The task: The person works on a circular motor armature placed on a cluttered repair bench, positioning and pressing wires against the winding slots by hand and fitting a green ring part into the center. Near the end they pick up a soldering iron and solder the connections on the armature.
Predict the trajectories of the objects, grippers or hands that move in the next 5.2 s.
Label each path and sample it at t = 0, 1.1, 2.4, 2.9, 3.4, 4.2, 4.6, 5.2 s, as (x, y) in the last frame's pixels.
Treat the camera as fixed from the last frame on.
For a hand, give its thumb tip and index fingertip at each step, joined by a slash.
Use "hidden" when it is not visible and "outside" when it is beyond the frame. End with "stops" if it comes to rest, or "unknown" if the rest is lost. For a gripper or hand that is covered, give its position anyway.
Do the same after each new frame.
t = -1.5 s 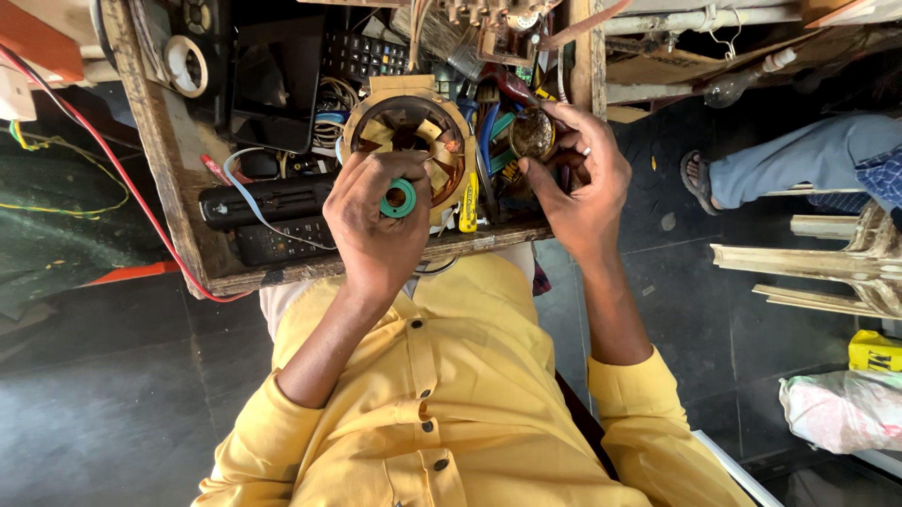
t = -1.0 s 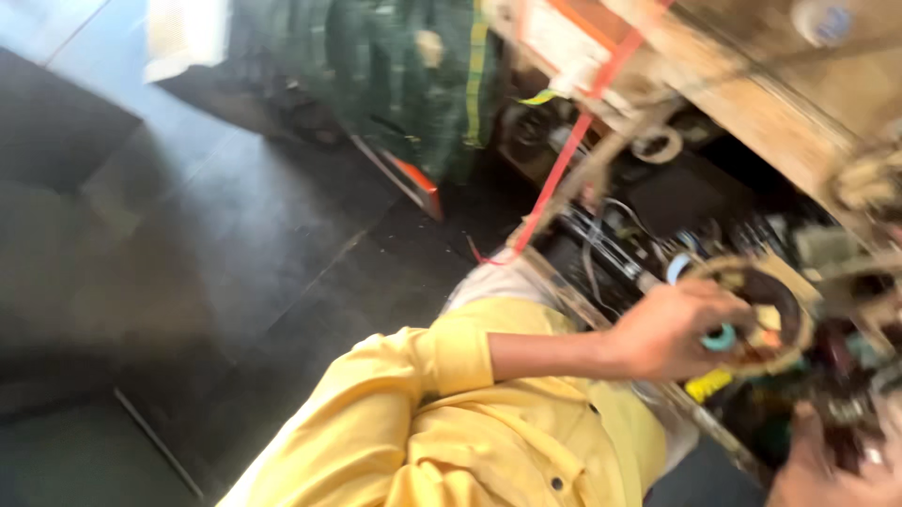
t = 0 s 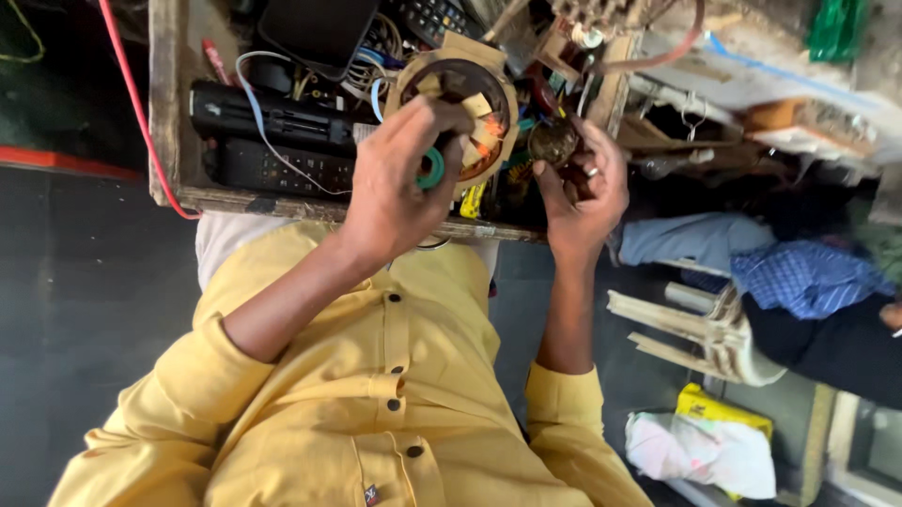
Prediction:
green solder wire spool: (428, 168) (450, 141) (445, 138) (447, 139) (448, 139) stops
left hand: (453, 144)/(460, 126) (461, 141)/(489, 132) (458, 138)/(486, 126) (460, 140)/(486, 125) (463, 139)/(486, 128) (467, 138)/(487, 129) stops
right hand: (538, 163)/(586, 122) (530, 175)/(580, 146) (533, 175)/(582, 144) (533, 177)/(583, 145) (532, 177)/(581, 149) stops

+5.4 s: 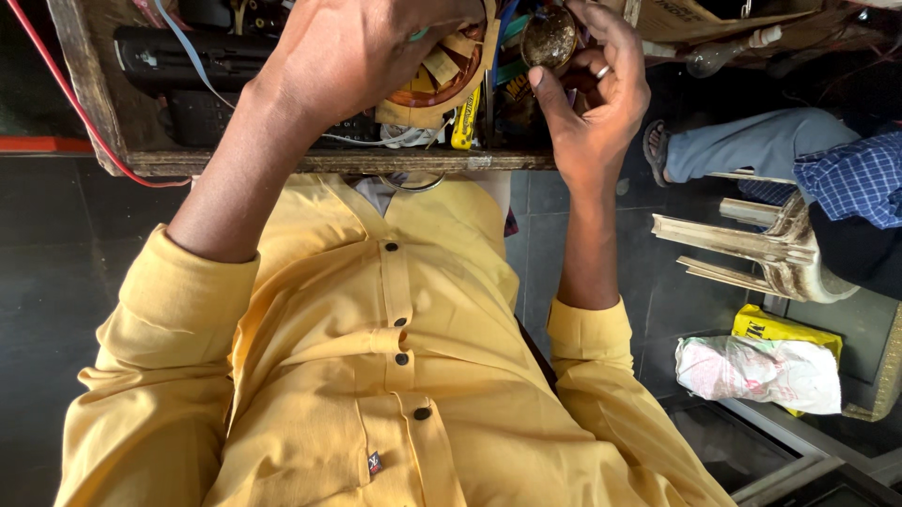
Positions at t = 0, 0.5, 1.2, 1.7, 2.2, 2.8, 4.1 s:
green solder wire spool: (419, 34) (416, 34) (305, 160) (302, 148) (321, 145) (336, 134) (413, 109)
small round flux tin: (548, 38) (548, 38) (544, 36) (542, 41) (553, 60) (544, 69) (492, 95)
left hand: (438, 31)/(453, 14) (439, 29)/(454, 13) (357, 119)/(335, 103) (340, 124)/(320, 109) (365, 131)/(352, 116) (379, 110)/(361, 99) (452, 92)/(436, 74)
right hand: (533, 70)/(585, 19) (532, 70)/(585, 17) (526, 66)/(583, 5) (525, 79)/(591, 16) (525, 100)/(613, 49) (521, 106)/(607, 55) (481, 133)/(551, 71)

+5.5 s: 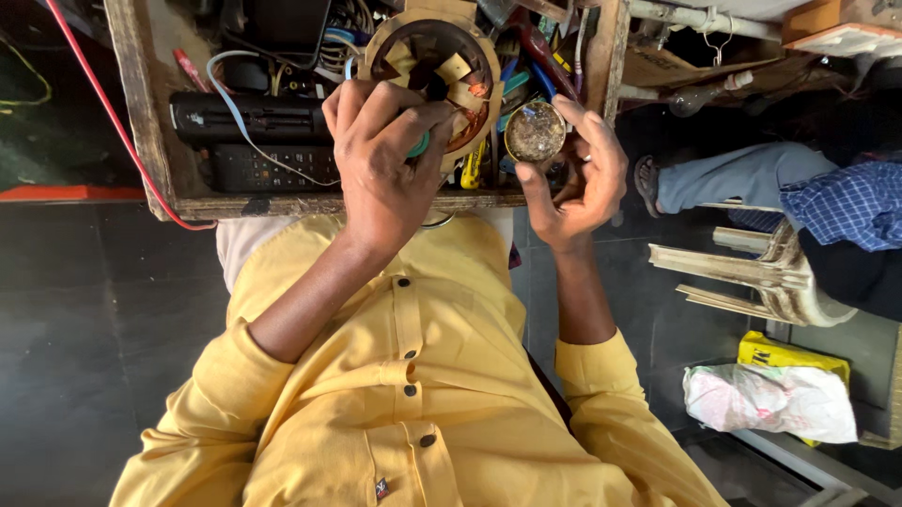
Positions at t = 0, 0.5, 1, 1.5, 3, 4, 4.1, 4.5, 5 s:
green solder wire spool: (417, 144) (419, 141) (416, 140) (414, 142) (359, 143) (396, 175) (422, 196) hidden hidden
small round flux tin: (536, 132) (535, 134) (534, 132) (540, 131) outside hidden hidden hidden hidden
left hand: (446, 121)/(447, 109) (450, 120)/(451, 110) (445, 117)/(446, 108) (447, 116)/(445, 112) (407, 107)/(393, 112) (443, 143)/(432, 142) (458, 179)/(450, 168) (457, 241)/(468, 215) (465, 216)/(462, 201)
right hand: (519, 166)/(596, 115) (519, 167)/(590, 113) (520, 169)/(587, 114) (529, 164)/(599, 109) outside outside (581, 107)/(598, 87) (406, 257)/(375, 238) (492, 201)/(502, 174)

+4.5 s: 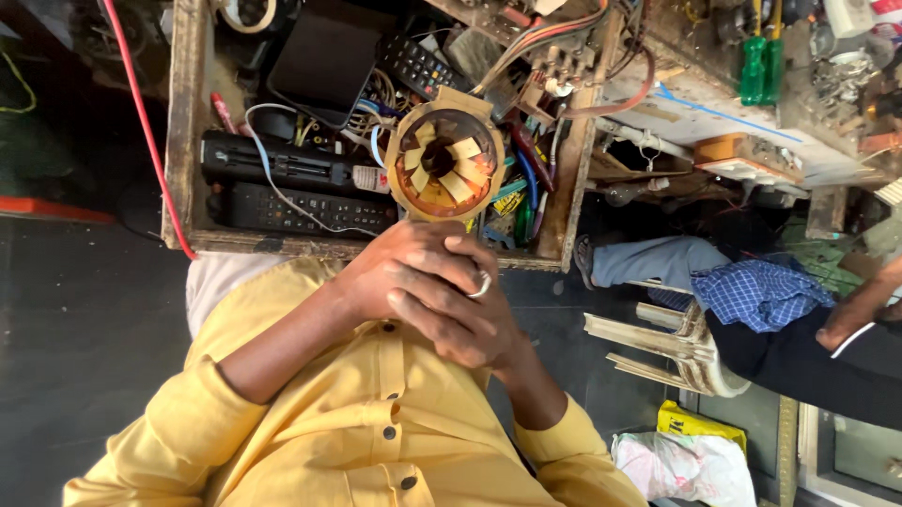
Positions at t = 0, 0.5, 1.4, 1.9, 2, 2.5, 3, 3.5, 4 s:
left hand: (455, 301)/(468, 279) (466, 280)/(465, 267) (465, 284)/(476, 261) (463, 280)/(477, 259) (464, 275)/(475, 255) (439, 207)/(435, 200) (441, 210)/(436, 198) (441, 211)/(437, 198) (442, 202)/(440, 195)
right hand: (413, 313)/(393, 294) (493, 270)/(505, 248) (486, 259)/(491, 255) (487, 258)/(493, 253) (490, 257)/(496, 251) (497, 212)/(509, 193) (486, 197)/(488, 183) (484, 196)/(486, 183) (508, 212)/(510, 199)

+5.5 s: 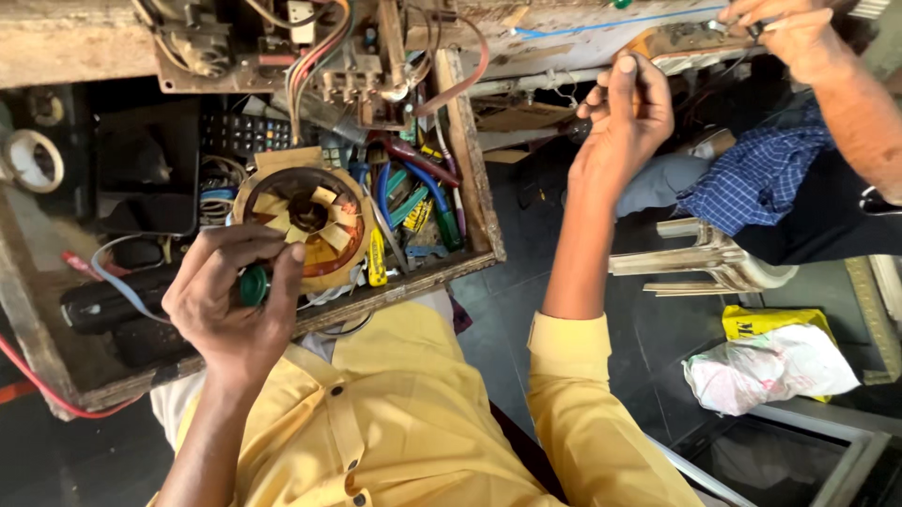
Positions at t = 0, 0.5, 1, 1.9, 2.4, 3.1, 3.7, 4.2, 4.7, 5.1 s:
green solder wire spool: (252, 286) (249, 284) (250, 282) (256, 283) (282, 278) (302, 272) stops
black-handled soldering iron: hidden outside outside (573, 159) (482, 234) (468, 242) (461, 238) (465, 232) stops
left hand: (294, 244)/(277, 250) (290, 243)/(273, 252) (293, 240)/(276, 247) (293, 242)/(272, 243) (309, 240)/(290, 241) (314, 244)/(298, 247) stops
right hand: (629, 58)/(626, 52) outside outside (617, 151)/(593, 163) (530, 239)/(522, 231) (508, 244)/(505, 236) (501, 237)/(499, 236) (512, 232)/(506, 234) stops

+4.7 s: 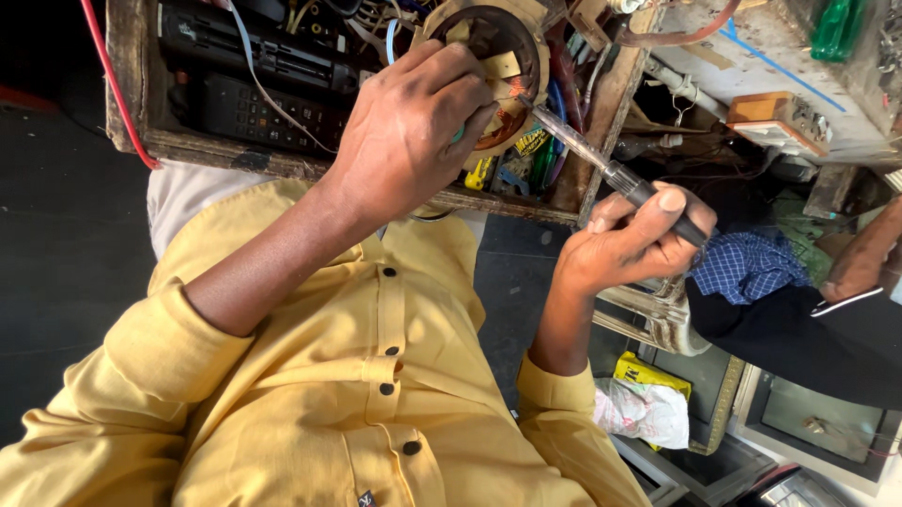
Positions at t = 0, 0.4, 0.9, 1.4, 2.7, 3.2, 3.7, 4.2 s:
black-handled soldering iron: (617, 175) (619, 175) (616, 176) (614, 182) (606, 191) (603, 188) (607, 191) (615, 186)
left hand: (488, 113)/(472, 107) (490, 111)/(473, 104) (488, 110)/(474, 100) (485, 111)/(482, 102) (508, 94)/(521, 93) (483, 85)/(517, 79) (440, 69)/(425, 85) (410, 225)/(427, 216)
right hand: (678, 198)/(655, 195) (680, 198)/(657, 197) (675, 199)/(655, 198) (668, 197)/(651, 194) (652, 206)/(637, 201) (646, 205)/(637, 202) (650, 208)/(640, 202) (663, 201)/(651, 198)

